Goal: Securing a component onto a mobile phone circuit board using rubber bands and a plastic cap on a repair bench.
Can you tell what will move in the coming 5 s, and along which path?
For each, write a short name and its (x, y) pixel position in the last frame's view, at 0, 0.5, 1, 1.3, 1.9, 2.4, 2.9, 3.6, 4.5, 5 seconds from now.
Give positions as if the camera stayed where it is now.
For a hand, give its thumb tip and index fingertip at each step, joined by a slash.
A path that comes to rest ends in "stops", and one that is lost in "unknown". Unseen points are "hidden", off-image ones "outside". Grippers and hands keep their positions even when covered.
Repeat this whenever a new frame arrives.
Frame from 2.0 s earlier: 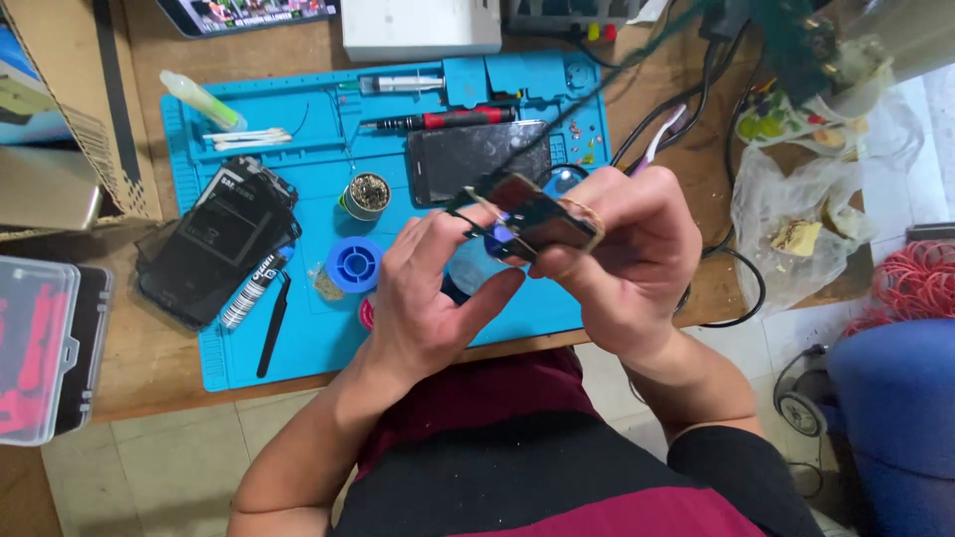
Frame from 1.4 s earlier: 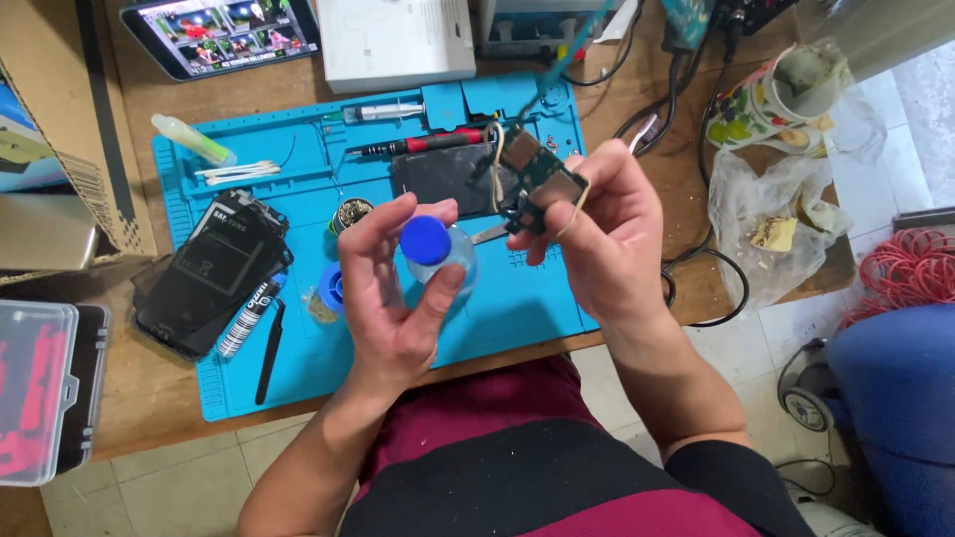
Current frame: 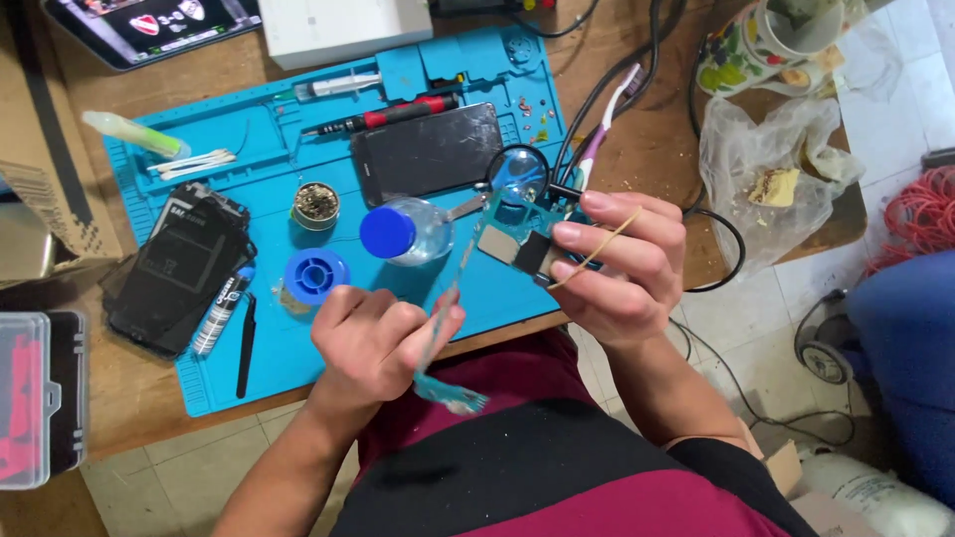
green phone circuit board: (516, 239) (494, 261) (477, 290) (446, 309) (430, 337) (459, 198) (463, 235) (462, 244) (466, 238) (471, 241)
clear bottle with blue cap: (406, 233) (406, 233) (406, 233) (406, 233) (406, 233) (421, 253) (414, 257) (413, 259) (428, 274) (426, 280)
tan rubber band: (597, 249) (579, 264) (566, 278) (534, 283) (485, 304) (493, 190) (490, 239) (491, 251) (506, 231) (521, 201)
left hand: (449, 290)/(454, 306) (455, 310)/(445, 299) (447, 319)/(436, 301) (415, 320)/(424, 328) (366, 364)/(400, 357) (446, 280)/(369, 197) (443, 273)/(448, 232) (436, 269)/(439, 211) (454, 292)/(431, 234) (443, 294)/(416, 238)
right hand: (539, 258)/(550, 272) (529, 289)/(530, 293) (529, 314)/(514, 321) (504, 322)/(487, 328) (472, 347)/(470, 333) (480, 192)/(504, 201) (473, 227)/(518, 247) (473, 235)/(499, 258) (489, 248)/(500, 245) (533, 233)/(473, 200)

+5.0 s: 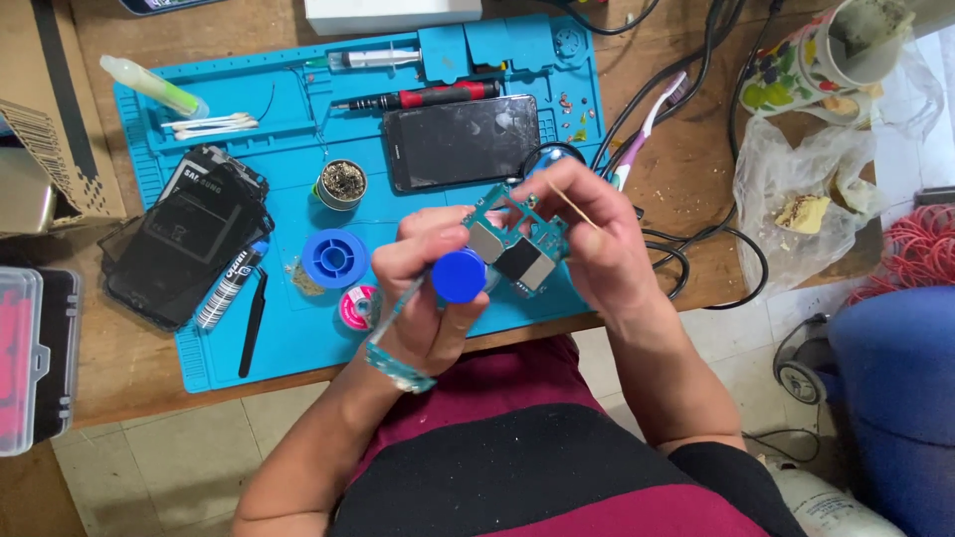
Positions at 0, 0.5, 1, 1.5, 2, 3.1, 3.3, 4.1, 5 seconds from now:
green phone circuit board: (515, 242) (516, 227) (491, 239) (497, 228) (490, 227) (470, 215) (447, 199) (489, 214) (457, 221)
clear bottle with blue cap: (460, 277) (481, 280) (475, 292) (478, 286) (470, 287) (456, 284) (436, 265) (451, 266) (461, 282)
tan rubber band: (571, 206) (540, 222) (515, 208) (516, 203) (517, 199) (473, 219) (466, 213) (505, 228) (473, 219)
left hand: (481, 295)/(457, 234) (513, 309)/(470, 244) (527, 314)/(473, 205) (515, 307)/(469, 225) (501, 318)/(465, 250) (486, 313)/(445, 248) (463, 292)/(425, 233) (474, 289)/(442, 231) (511, 321)/(413, 211)
right hand: (588, 242)/(514, 197) (524, 257)/(512, 216) (515, 230)/(519, 237) (530, 255)/(479, 201) (527, 248)/(477, 189) (476, 261)/(460, 211) (488, 281)/(483, 252) (512, 295)/(494, 272) (468, 304)/(484, 257)

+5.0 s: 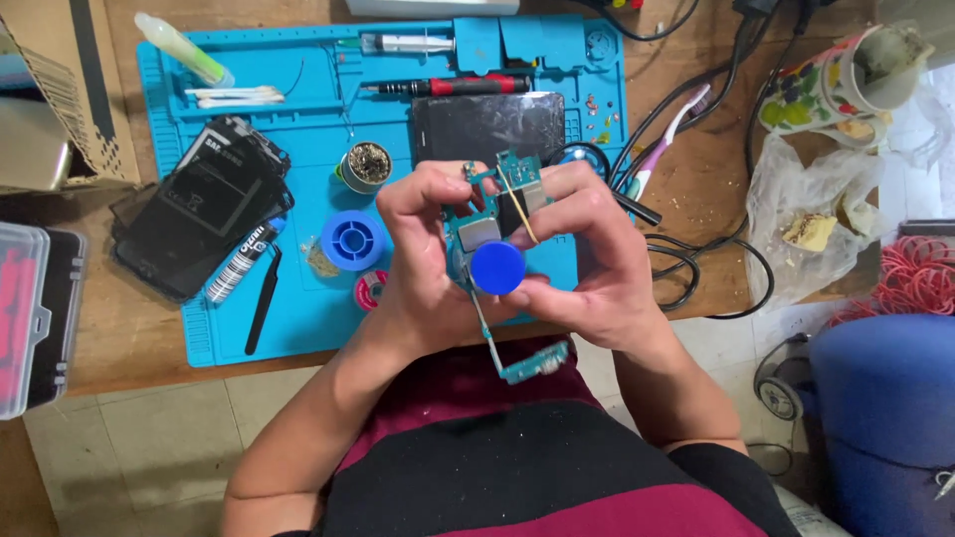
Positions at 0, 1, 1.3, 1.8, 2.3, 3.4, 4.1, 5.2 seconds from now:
green phone circuit board: (500, 206) (483, 206) (481, 202) (489, 219) (475, 214) (464, 189) (466, 190) (508, 224)
clear bottle with blue cap: (492, 268) (495, 264) (490, 260) (501, 277) (489, 272) (494, 240) (494, 241) (519, 277)
tan rubber band: (516, 204) (503, 201) (520, 218) (518, 213) (497, 221) (494, 198) (535, 244) (523, 217)
left hand: (546, 309)/(455, 192) (534, 265)/(459, 176) (535, 269)/(458, 171) (548, 275)/(461, 188) (532, 266)/(447, 185) (527, 269)/(427, 158) (529, 267)/(432, 169) (566, 306)/(496, 197)
right hand: (504, 289)/(524, 243) (550, 297)/(542, 260) (614, 252)/(562, 263) (542, 274)/(542, 245) (527, 266)/(535, 285) (561, 237)/(534, 245) (571, 323)/(560, 325) (544, 352)/(556, 325)

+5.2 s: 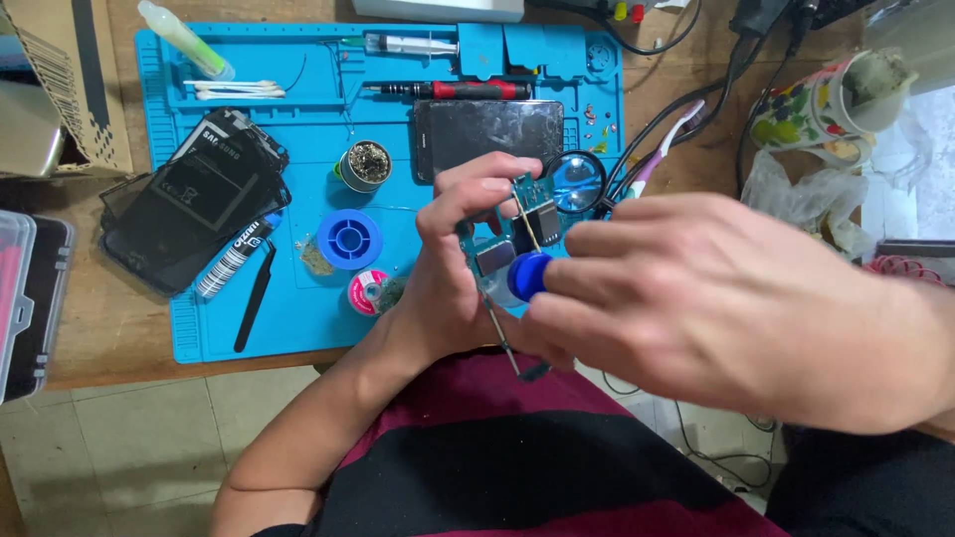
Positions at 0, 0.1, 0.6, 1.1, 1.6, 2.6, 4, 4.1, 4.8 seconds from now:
green phone circuit board: (510, 227) (512, 223) (507, 225) (504, 227) (500, 229) (510, 235) (526, 274) (521, 272) (532, 267)
clear bottle with blue cap: (519, 279) (516, 270) (523, 303) (531, 313) (502, 289) (499, 287) (481, 296) (481, 289) (482, 257)
tan rubber band: (525, 221) (525, 217) (521, 221) (517, 225) (513, 230) (528, 245) (524, 265) (510, 259) (525, 277)
left hand: (564, 310)/(500, 200) (578, 318)/(503, 194) (550, 308)/(535, 243) (552, 322)/(549, 253) (540, 306)/(480, 192) (533, 320)/(507, 194) (514, 328)/(543, 166) (510, 322)/(523, 148) (502, 286)/(461, 201)
right hand: (542, 354)/(554, 328) (545, 318)/(589, 317) (481, 211)/(484, 242) (434, 200)/(481, 235) (535, 289)/(569, 217) (570, 227)/(611, 240) (566, 253)/(585, 249) (539, 260)/(544, 265) (554, 285)/(561, 282)

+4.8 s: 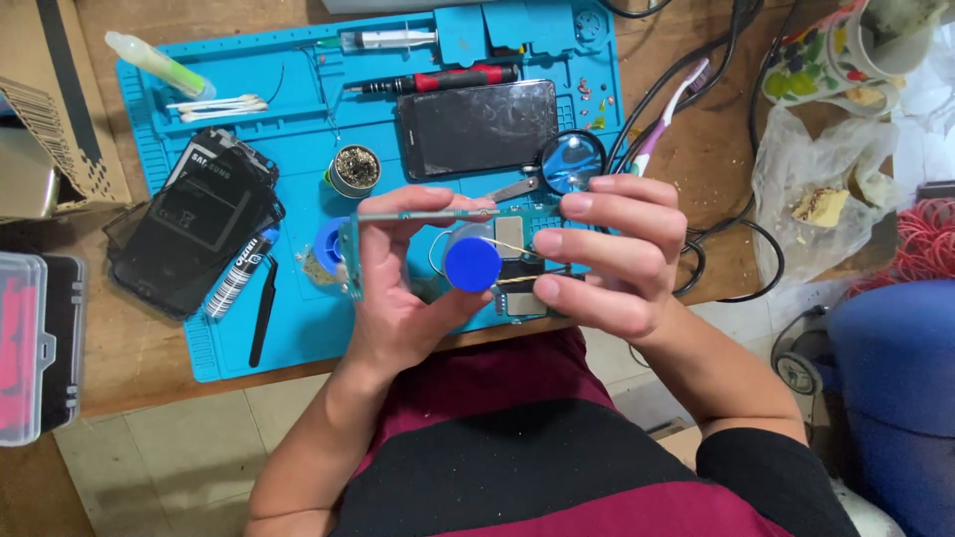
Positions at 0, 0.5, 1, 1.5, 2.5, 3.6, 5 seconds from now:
green phone circuit board: (522, 265) (558, 279) (560, 281) (549, 293) (536, 280) (530, 265) (517, 256)
clear bottle with blue cap: (472, 260) (503, 263) (509, 261) (506, 257) (488, 256) (473, 272) (460, 267)
tan rubber band: (516, 277) (555, 268) (554, 273) (544, 277) (527, 271) (526, 274) (521, 264)
left hand: (494, 287)/(444, 203) (506, 313)/(405, 204) (500, 275)/(492, 295) (507, 292)/(511, 291) (457, 220)/(467, 225) (504, 300)/(461, 224) (496, 291)/(449, 231)
right hand: (547, 282)/(552, 281) (577, 280)/(568, 280) (560, 307)/(578, 279) (556, 287)/(559, 293) (534, 263)/(531, 279) (551, 264)/(546, 274) (561, 302)/(570, 224)

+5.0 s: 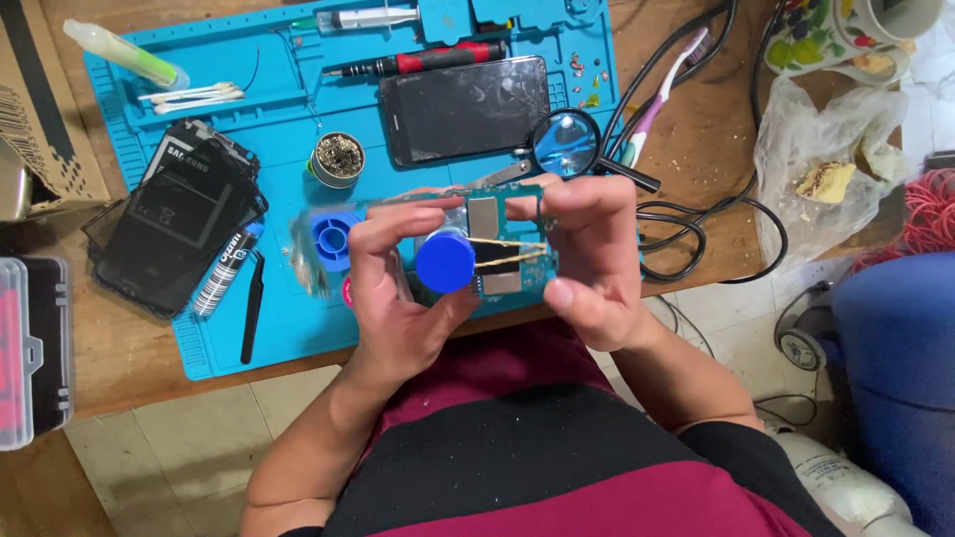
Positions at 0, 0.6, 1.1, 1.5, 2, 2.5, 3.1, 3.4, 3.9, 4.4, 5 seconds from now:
green phone circuit board: (504, 245) (508, 235) (528, 240) (534, 230) (528, 229) (521, 239) (530, 228) stops
clear bottle with blue cap: (445, 258) (443, 250) (463, 252) (464, 242) stops
tan rubber band: (509, 254) (508, 241) (530, 246) (539, 241) (532, 238) (527, 249) (536, 234) stops
left hand: (484, 283)/(432, 221) (490, 276)/(441, 194) (496, 274)/(457, 205) (429, 291)/(411, 215) (337, 194)/(364, 181) (339, 201)/(362, 147) (311, 257)/(293, 184) (353, 245)/(322, 189) (345, 235)/(320, 186) (351, 241)/(317, 195) (291, 257)/(246, 214)
right hand: (552, 292)/(560, 209) (564, 340)/(557, 167) (522, 303)/(543, 167) (530, 292)/(539, 172) (527, 289)/(526, 168) (524, 301)/(520, 178) (535, 291)/(527, 158) (533, 290)/(522, 155) (516, 294)/(535, 140) (534, 290)/(532, 144) (525, 289)/(533, 156)

